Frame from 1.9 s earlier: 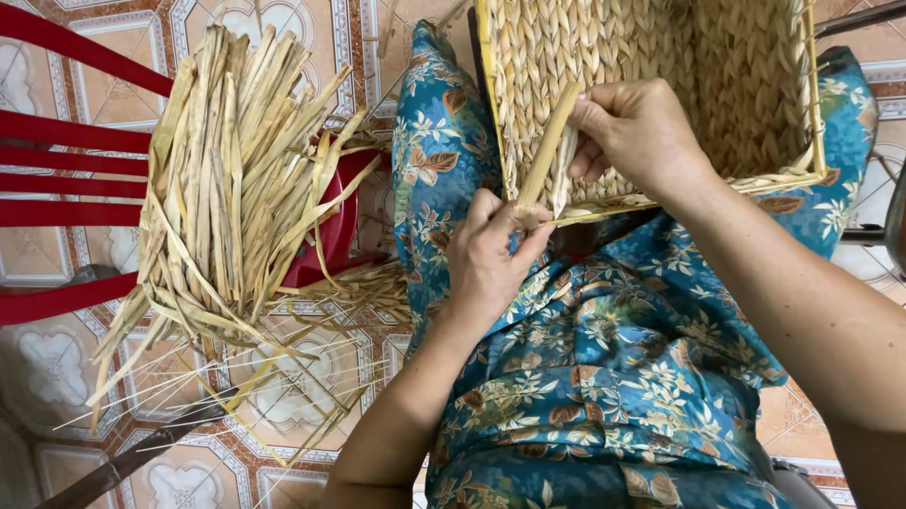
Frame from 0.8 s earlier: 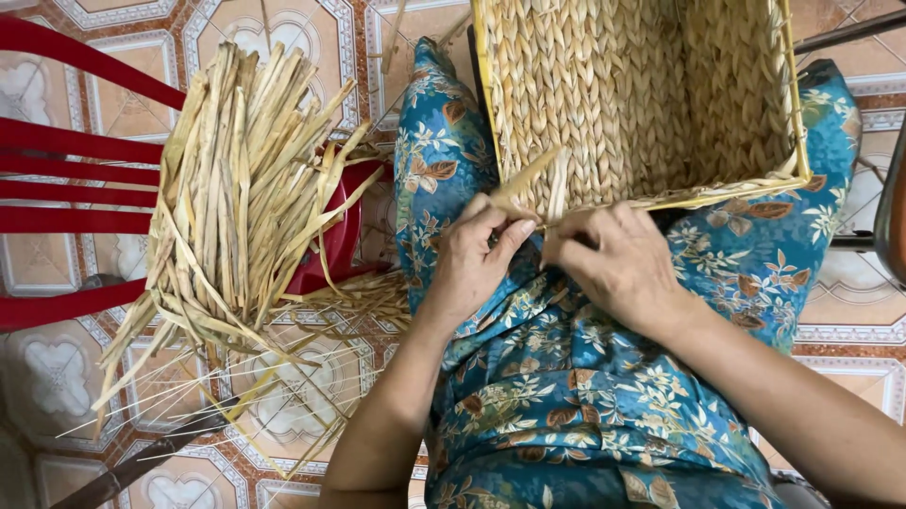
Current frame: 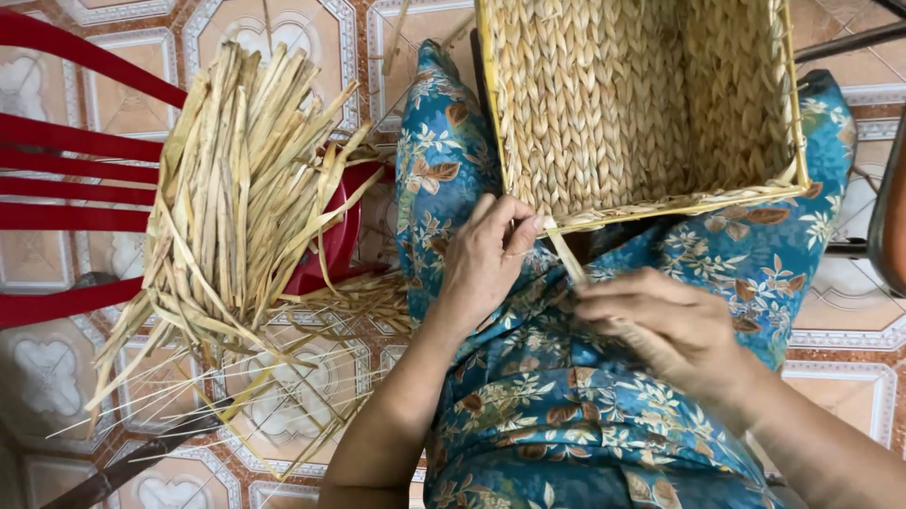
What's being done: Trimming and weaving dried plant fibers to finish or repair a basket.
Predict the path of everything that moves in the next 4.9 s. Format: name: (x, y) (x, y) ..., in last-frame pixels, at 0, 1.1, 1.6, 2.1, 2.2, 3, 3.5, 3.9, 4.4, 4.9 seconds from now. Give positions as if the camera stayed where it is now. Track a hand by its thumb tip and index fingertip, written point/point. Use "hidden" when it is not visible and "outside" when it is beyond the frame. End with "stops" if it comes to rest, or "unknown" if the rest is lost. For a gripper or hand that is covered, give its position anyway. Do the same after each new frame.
long dried fiber strip: (609, 318) (549, 89) (583, 72) (573, 96) (572, 100) (552, 130) (553, 161) (557, 197) (595, 376) (674, 355)
left hand: (540, 220)/(524, 221) (541, 224)/(529, 225) (493, 185)/(503, 186) (559, 242)/(539, 221) (555, 237)/(543, 224) (551, 234)/(534, 220) (549, 227)/(543, 219) (546, 221)/(533, 217) (546, 220)/(531, 216) (540, 234)/(547, 223)
right hand: (600, 336)/(581, 309) (544, 82)/(541, 66) (623, 15)/(612, 4) unknown

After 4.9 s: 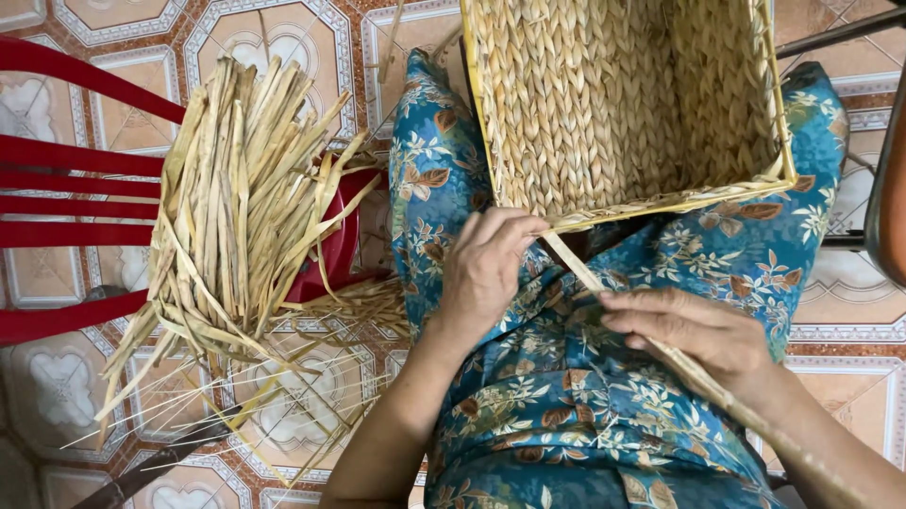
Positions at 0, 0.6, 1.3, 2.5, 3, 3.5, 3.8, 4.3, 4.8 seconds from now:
long dried fiber strip: (672, 356) (506, 93) (581, 125) (558, 175) (612, 369) (642, 319) (653, 373) (669, 347) (692, 332)
left hand: (534, 238)/(541, 226) (538, 228)/(530, 224) (556, 236)/(544, 221) (543, 222)/(529, 227) (542, 218)/(529, 226) (542, 218)/(530, 221) (552, 234)/(546, 225) (562, 235)/(552, 224) (597, 488)/(582, 439)
right hand: (631, 343)/(616, 318) (516, 59)/(491, 12) (583, 93)/(571, 110) (577, 248)/(575, 232) (681, 467)/(678, 464) (614, 314)/(599, 299) (604, 342)/(589, 317) (589, 317)/(568, 288) (599, 307)/(585, 290)

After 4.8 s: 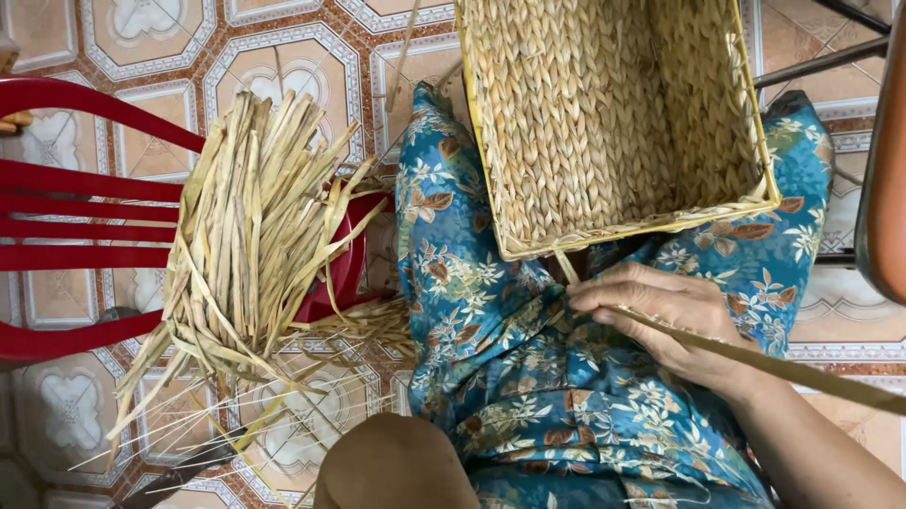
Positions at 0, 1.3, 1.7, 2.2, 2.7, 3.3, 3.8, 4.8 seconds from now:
long dried fiber strip: (687, 339) (652, 377) (571, 128) (574, 132) (572, 138) (547, 180) (552, 193) (658, 341)
left hand: (593, 484)/(578, 438) (540, 258)/(538, 235) (554, 244)/(545, 240) (548, 235)/(535, 229) (557, 244)/(542, 232) (556, 251)/(539, 229) (551, 235)/(537, 235) (549, 248)/(556, 236)
right hand: (597, 317)/(583, 301) (595, 348)/(581, 323) (557, 162)/(562, 106) (586, 98)/(583, 87) (581, 96)/(573, 126) (552, 146)/(550, 173) (562, 265)/(560, 247) (618, 326)/(602, 305)

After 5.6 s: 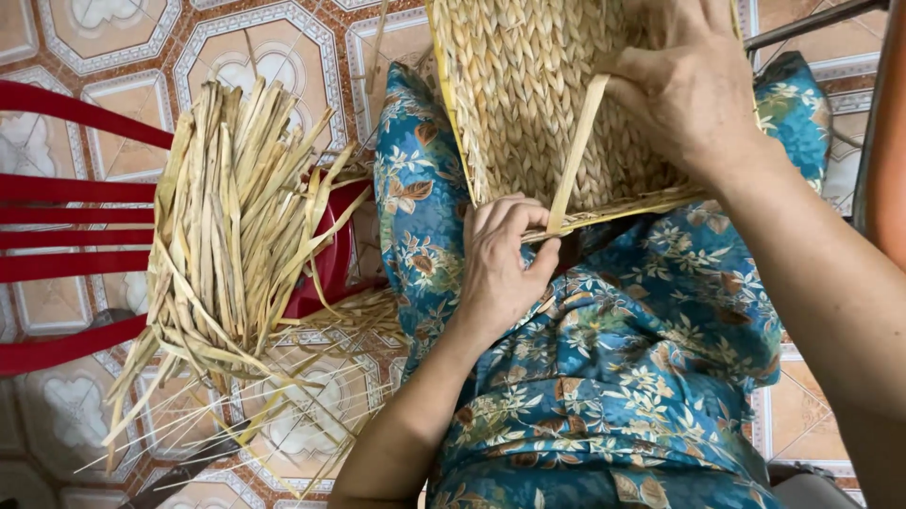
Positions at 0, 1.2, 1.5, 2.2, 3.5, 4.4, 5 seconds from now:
long dried fiber strip: (586, 120) (543, 162) (552, 174) (667, 374) (618, 192) (626, 116) (600, 186)
left hand: (556, 234)/(545, 220) (556, 229)/(542, 219) (553, 221)/(543, 221) (549, 225)/(538, 222) (573, 236)/(576, 222) (591, 221)/(579, 220) (587, 241)/(598, 222)
right hand: (601, 82)/(603, 68) (545, 139)/(543, 163) (587, 210)/(592, 185) (683, 304)/(662, 268) (598, 256)/(592, 209) (737, 214)/(696, 213) (621, 239)/(613, 235)

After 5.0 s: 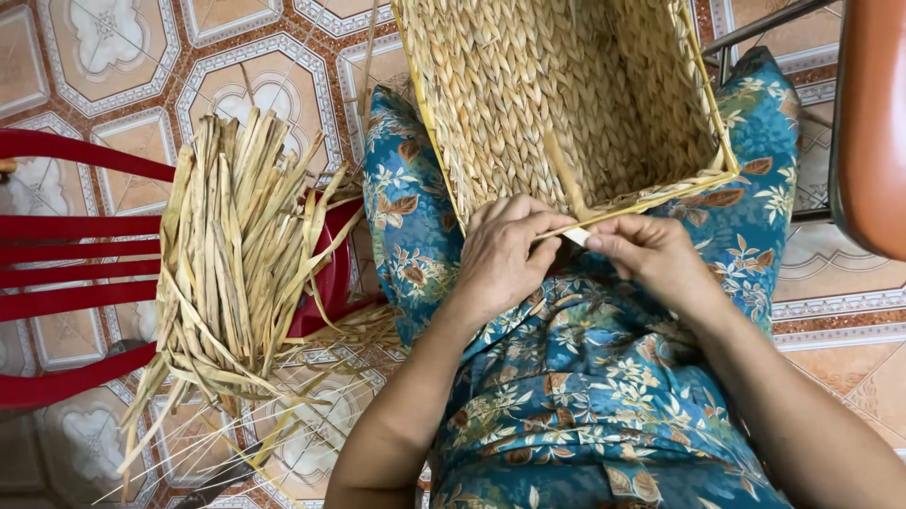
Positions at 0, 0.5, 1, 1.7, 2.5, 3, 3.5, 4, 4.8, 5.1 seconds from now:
long dried fiber strip: (571, 191) (717, 224) (613, 182) (586, 234) (673, 270) (616, 183) (607, 232) (657, 241) (595, 176) (617, 234)
left hand: (558, 243)/(567, 225) (572, 243)/(569, 219) (583, 207)/(564, 208) (559, 189)/(574, 222) (564, 271)/(567, 252) (585, 223)/(586, 200) (558, 240)/(587, 218) (558, 255)/(567, 230) (611, 224)/(607, 214) (612, 229)/(607, 199)
right hand: (595, 240)/(588, 237) (690, 213)/(674, 233) (613, 245)/(607, 224) (596, 258)/(599, 249) (657, 270)/(656, 276) (655, 214)/(634, 203) (625, 251)/(622, 247) (681, 252)/(675, 266) (628, 252)/(628, 222) (622, 257)/(626, 234)

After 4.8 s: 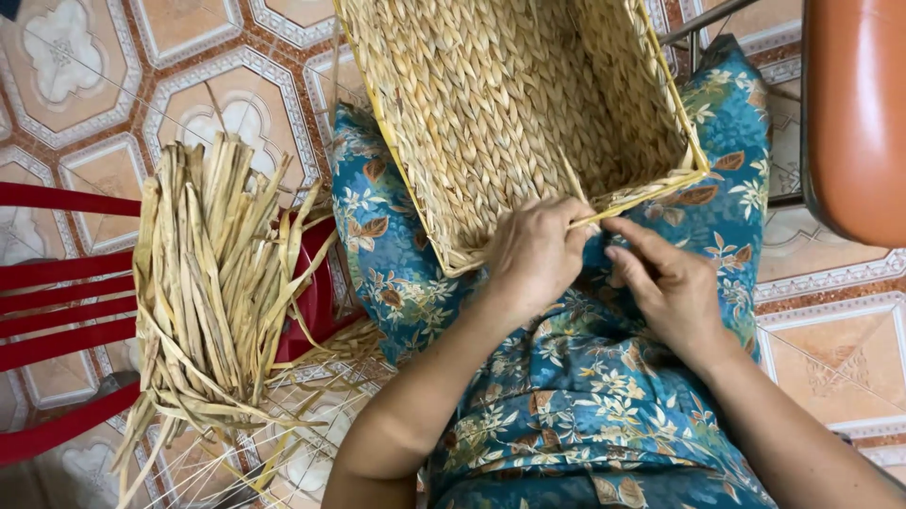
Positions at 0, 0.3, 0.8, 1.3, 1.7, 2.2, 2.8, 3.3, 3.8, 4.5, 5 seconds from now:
rectangular woven basket: (518, 113) (519, 114) (514, 107) (505, 99) (498, 113) (519, 132) (518, 136) (510, 118) stops
long dried fiber strip: (573, 181) (601, 238) (617, 249) (600, 168) (591, 216) (607, 248) (617, 252) (626, 190) (587, 172) (604, 202) (607, 202)
left hand: (593, 229)/(588, 219) (594, 234)/(586, 204) (582, 234)/(579, 218) (584, 233)/(576, 200) (591, 223)/(589, 205) (597, 235)/(597, 212) (594, 232)/(603, 211) (615, 224)/(597, 214) (592, 211)/(588, 210) (621, 232)/(589, 216) (617, 231)/(590, 209)
right hand: (613, 255)/(610, 225) (607, 260)/(610, 236) (642, 269)/(635, 266) (611, 142)/(617, 123) (611, 128)/(611, 110) (610, 278)/(617, 243) (639, 278)/(649, 263) (645, 171)/(659, 161) (631, 169)/(583, 155) (612, 200)/(608, 182) (620, 188)/(614, 174)

